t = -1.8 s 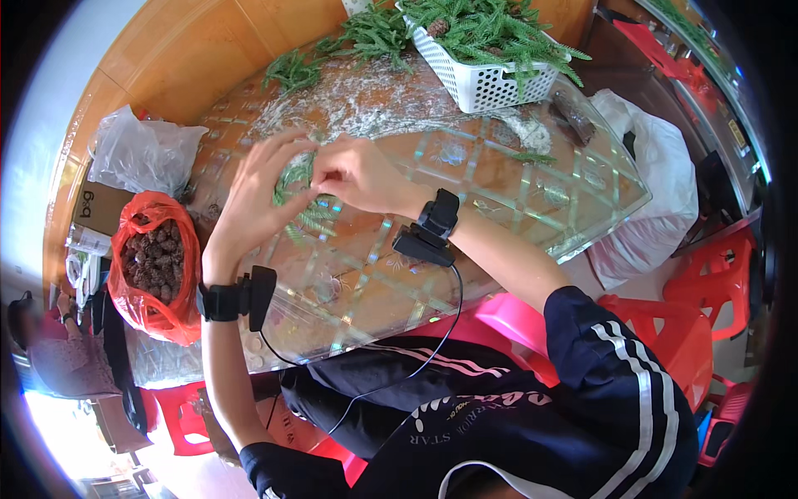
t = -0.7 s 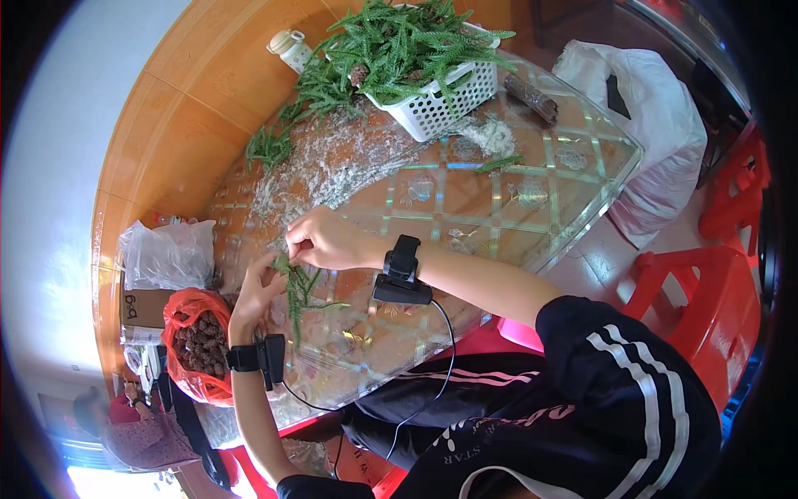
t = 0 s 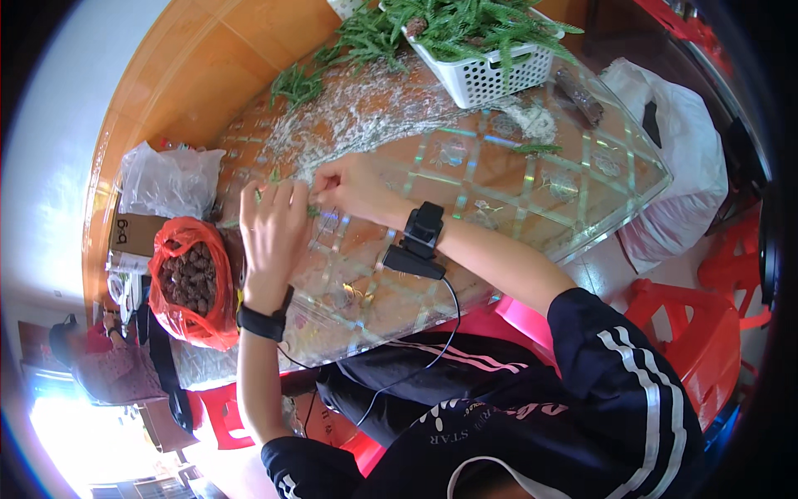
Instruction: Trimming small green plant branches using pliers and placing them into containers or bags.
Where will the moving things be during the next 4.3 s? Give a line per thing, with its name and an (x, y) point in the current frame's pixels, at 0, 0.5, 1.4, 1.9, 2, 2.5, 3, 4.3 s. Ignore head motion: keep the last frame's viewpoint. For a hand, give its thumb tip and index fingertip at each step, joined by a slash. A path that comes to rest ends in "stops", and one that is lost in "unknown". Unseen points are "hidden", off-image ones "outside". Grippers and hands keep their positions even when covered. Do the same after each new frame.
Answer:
green fir sprig with pine cone: (299, 202) (303, 228) (309, 212) (270, 210) (263, 212) (277, 183) (283, 174) (303, 222)
yellow and black needle-nose pliers: (243, 303) (243, 303) (243, 303) (243, 303) (243, 303) (255, 312) (263, 288) (366, 184)
left hand: (304, 207)/(295, 199) (305, 219)/(289, 212) (303, 202)/(293, 202) (244, 209)/(251, 204) (244, 213)/(248, 206) (260, 189)/(266, 181) (267, 183)/(277, 175) (289, 211)/(286, 203)
right hand: (315, 201)/(322, 199) (309, 208)/(314, 201) (320, 187)/(325, 187) (309, 251)/(308, 243) (281, 278)/(279, 271) (242, 321)/(246, 301) (259, 314)/(263, 285) (392, 199)/(374, 180)

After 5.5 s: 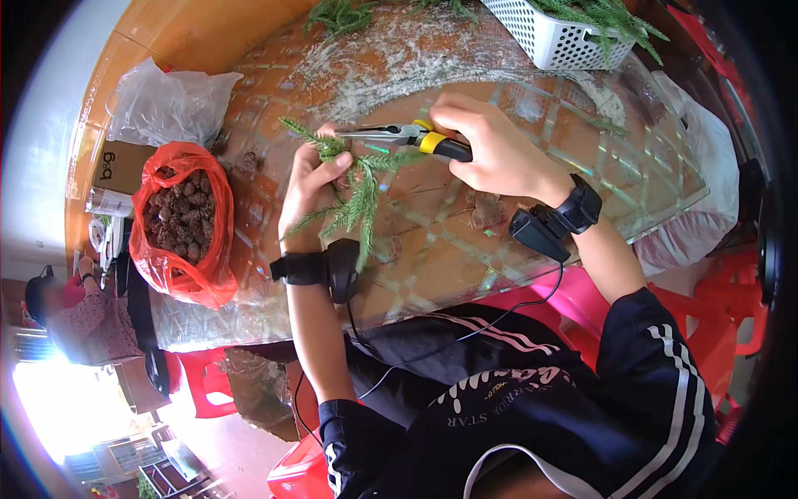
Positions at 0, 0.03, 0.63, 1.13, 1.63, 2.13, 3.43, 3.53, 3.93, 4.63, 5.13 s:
green fir sprig with pine cone: (349, 177) (352, 180) (367, 130) (344, 177) (352, 144) (323, 178) (367, 101) (366, 114) (365, 153) (335, 126) (339, 150)
yellow and black needle-nose pliers: (421, 136) (422, 138) (428, 133) (416, 143) (414, 142) (412, 147) (418, 118) (424, 117) (424, 132) (425, 124) (422, 123)
left hand: (354, 152)/(348, 143) (355, 156)/(351, 146) (347, 130)/(338, 122) (335, 157)/(343, 142) (355, 141)/(339, 130) (310, 151)/(334, 137) (346, 107)/(338, 88) (367, 106)/(350, 82) (340, 147)/(365, 116) (360, 134)/(331, 123) (324, 133)/(322, 132)
right hand: (455, 151)/(444, 126) (455, 153)/(442, 127) (453, 159)/(448, 147) (451, 166)/(432, 138) (439, 166)/(428, 150) (439, 162)/(419, 132) (441, 145)/(434, 126) (445, 142)/(437, 124) (443, 140)/(431, 115) (448, 144)/(449, 125) (451, 141)/(447, 116)

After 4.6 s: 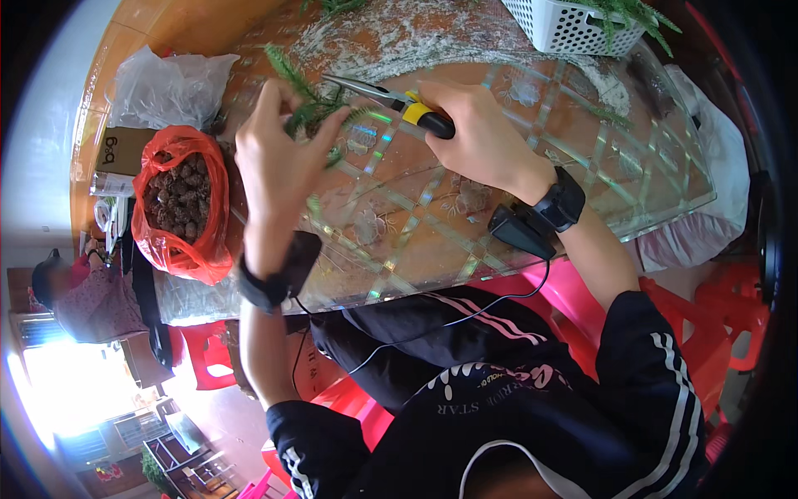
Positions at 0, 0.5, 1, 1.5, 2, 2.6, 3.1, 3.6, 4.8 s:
green fir sprig with pine cone: (314, 112) (317, 136) (315, 146) (320, 153) (321, 169) (325, 127) (337, 119) (350, 131) outside
yellow and black needle-nose pliers: (409, 107) (407, 105) (404, 115) (407, 119) (409, 125) (359, 72) (431, 75) (441, 94) hidden
left hand: (339, 119)/(310, 109) (302, 120)/(302, 119) (295, 131)/(296, 133) (297, 135)/(303, 138) (298, 144)/(311, 145) (299, 132)/(317, 132) (315, 121)/(315, 120) (332, 125)/(330, 123) (303, 120)/(320, 105)
right hand: (429, 128)/(430, 109) (434, 125)/(428, 100) (436, 134)/(418, 102) (435, 136)/(417, 107) (435, 142)/(413, 115) (396, 66)/(396, 53) (472, 95)/(443, 58) (483, 104)/(450, 73) outside

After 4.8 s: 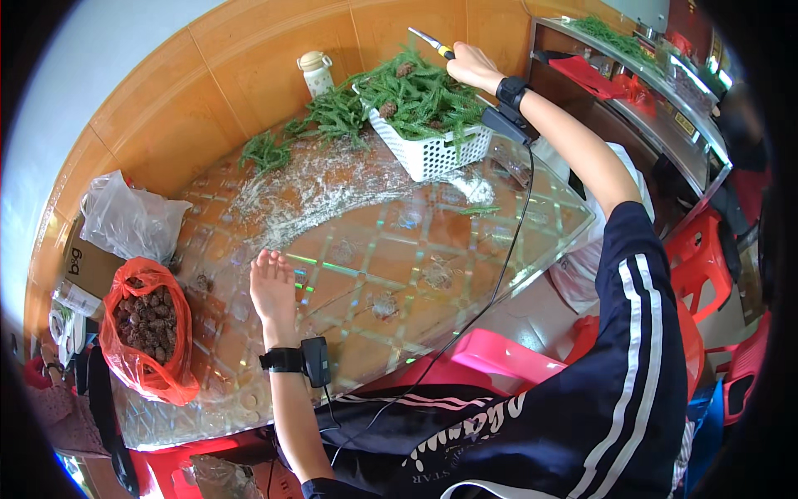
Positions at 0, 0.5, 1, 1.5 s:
yellow and black needle-nose pliers: (443, 50) (419, 213) (397, 275) (391, 281)
left hand: (252, 263)/(265, 251) (260, 249)/(272, 244) (286, 263)/(283, 263) (259, 263)/(257, 263)
right hand: (455, 66)/(457, 65) (438, 220)/(442, 205) (419, 285)/(415, 266) (376, 262)/(387, 249)

